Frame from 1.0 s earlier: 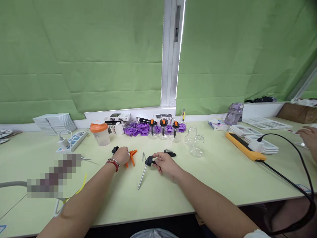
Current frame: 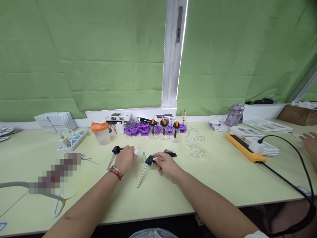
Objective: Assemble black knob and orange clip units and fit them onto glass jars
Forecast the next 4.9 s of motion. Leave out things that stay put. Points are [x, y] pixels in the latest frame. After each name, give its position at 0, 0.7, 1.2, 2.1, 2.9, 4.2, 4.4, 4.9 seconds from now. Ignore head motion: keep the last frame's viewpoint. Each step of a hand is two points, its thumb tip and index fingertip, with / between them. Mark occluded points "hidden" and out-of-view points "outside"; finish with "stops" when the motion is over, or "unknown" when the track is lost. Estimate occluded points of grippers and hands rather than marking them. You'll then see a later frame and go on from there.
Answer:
black sprayer head with metal spout: [150, 160] [105, 145] [109, 149] [106, 150] stops
black sprayer head with metal spout: [176, 126] [176, 126] [176, 126] [177, 126] [137, 147] [133, 153] [132, 152] [127, 148]
clear glass jar: [176, 136] [176, 136] [176, 136] [176, 138] [136, 172] [129, 178] [128, 176] [137, 166]
orange lever clip: [177, 124] [177, 124] [177, 124] hidden [144, 145] [142, 155] [141, 154] [136, 145]
black pump tube: [175, 134] [175, 134] [175, 134] hidden [137, 169] [130, 174] [130, 173] [135, 163]
small brass nozzle tip: hidden hidden hidden hidden [152, 140] [153, 151] [155, 148] [156, 153]
left hand: [136, 153]/[135, 154] [103, 154]/[104, 153] [108, 160]/[108, 158] [108, 160]/[108, 158] [144, 154]/[143, 140] [133, 155]/[139, 147] [132, 154]/[137, 147] [127, 146]/[131, 143]
right hand: [155, 159]/[153, 157] [158, 150]/[157, 149] [163, 146]/[162, 146] [175, 131]/[173, 125] [150, 143]/[150, 142] [152, 146]/[153, 151] [155, 150]/[156, 149] [156, 155]/[156, 155]

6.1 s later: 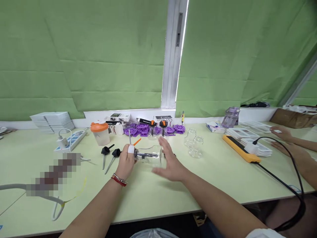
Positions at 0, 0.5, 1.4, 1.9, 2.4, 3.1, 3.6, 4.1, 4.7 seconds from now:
black sprayer head with metal spout: [134, 155] [139, 156] [133, 154] [135, 156] [142, 148] [144, 162] [143, 161] stops
clear glass jar: [152, 156] [158, 161] [196, 156] [189, 147] stops
orange lever clip: [137, 141] [142, 145] [135, 142] [136, 143] [144, 145] [145, 176] [146, 175] stops
black pump tube: [150, 155] [153, 159] [148, 152] [150, 151] [154, 149] [153, 164] [151, 161] stops
left hand: [134, 146]/[137, 152] [138, 148]/[139, 152] [132, 145]/[134, 151] [136, 148]/[136, 151] [139, 152]/[136, 142] [148, 164]/[146, 162] [146, 164]/[143, 163] [144, 164]/[143, 163] [142, 164]/[142, 163]
right hand: [157, 160]/[154, 147] [160, 156]/[155, 154] [195, 164]/[203, 154] [183, 150]/[198, 138] [157, 152]/[151, 149] [156, 166]/[156, 160] [152, 164]/[150, 160] stops

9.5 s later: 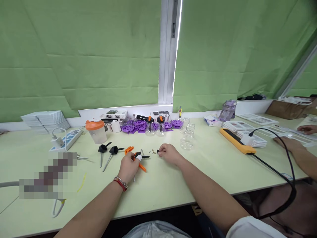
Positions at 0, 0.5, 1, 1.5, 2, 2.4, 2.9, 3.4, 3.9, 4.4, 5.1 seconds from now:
black sprayer head with metal spout: [138, 156] [137, 159] [135, 160] [135, 160] [135, 160] [135, 160] [135, 160] [135, 160] [137, 159] [144, 159] [122, 145]
orange lever clip: [142, 167] [143, 171] [141, 169] [141, 169] [141, 169] [141, 169] [141, 169] [141, 169] [138, 173] [133, 173] [115, 160]
black pump tube: [159, 151] [164, 156] [167, 155] stops
small metal spring: hidden hidden hidden [158, 160] [156, 156] [165, 141] [165, 145] [166, 146] hidden hidden hidden
left hand: [140, 157]/[138, 157] [141, 159]/[136, 160] [157, 160]/[159, 162] [150, 159]/[156, 161] [145, 152]/[147, 150] [143, 153]/[145, 150] [146, 153]/[146, 151] [135, 146]/[135, 148] [138, 163]/[135, 163] [141, 162]/[143, 156] [125, 149]/[124, 143]
right hand: [159, 154]/[159, 154] [165, 158]/[164, 158] [166, 157]/[166, 156] [163, 158]/[163, 156] [159, 157]/[155, 156] [165, 143]/[163, 141] [164, 144]/[164, 141] [169, 142]/[164, 140] [164, 143]/[161, 142] [146, 153]/[148, 159] [141, 152]/[141, 155]

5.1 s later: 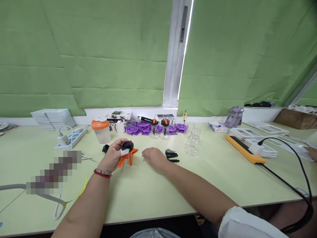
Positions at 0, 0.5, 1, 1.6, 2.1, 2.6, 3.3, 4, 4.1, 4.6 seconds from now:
black sprayer head with metal spout: [128, 146] [131, 146] [151, 136] [151, 138] [101, 137] [101, 149] stops
clear glass jar: [165, 134] [165, 134] [165, 134] [165, 134] [165, 134] [165, 135] [149, 172] [132, 180] stops
black sprayer head with orange lever: [165, 123] [165, 123] [165, 123] [165, 123] [165, 123] [165, 123] [150, 146] [136, 154] stops
orange lever clip: [122, 161] [125, 162] [125, 162] [129, 160] [127, 156] [127, 156] [127, 156] hidden hidden hidden
left hand: [130, 151]/[129, 144] [133, 150]/[133, 142] [127, 152]/[129, 145] [128, 150]/[129, 143] [106, 149]/[104, 144] [111, 156]/[109, 154] [152, 155]/[149, 135] [139, 157]/[142, 151] stops
right hand: [145, 155]/[144, 158] [138, 145]/[136, 154] [150, 140]/[151, 140] [152, 141]/[153, 141] [155, 137]/[154, 135] [165, 130]/[164, 124] [148, 150]/[148, 138] [153, 146]/[156, 150] [153, 146]/[156, 152] [153, 148]/[155, 152]

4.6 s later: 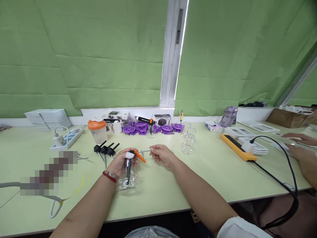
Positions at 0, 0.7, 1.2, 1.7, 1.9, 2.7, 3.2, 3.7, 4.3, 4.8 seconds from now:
clear glass jar: [127, 178] [129, 173] [141, 160] [147, 154] [148, 154] [144, 157] [146, 155] [160, 137] [174, 137] [174, 136]
black sprayer head with orange lever: [132, 153] [127, 151] [124, 146] [128, 153] [129, 154] [128, 156] [127, 153] [120, 151] [126, 153] [127, 153]
left hand: [134, 156]/[138, 151] [130, 151]/[133, 148] [124, 142]/[126, 140] [129, 144]/[132, 152] [129, 144]/[131, 151] [131, 145]/[131, 154] [128, 144]/[130, 152] [121, 143]/[121, 149] [127, 145]/[127, 150] [129, 146]/[130, 151]
right hand: [150, 148]/[151, 151] [161, 161]/[156, 161] [149, 149]/[146, 155] [145, 166]/[145, 146] [149, 149]/[148, 142] [146, 168]/[140, 169] [146, 153]/[147, 141] [163, 143]/[162, 131] [169, 139]/[181, 131] [184, 139]/[202, 132]

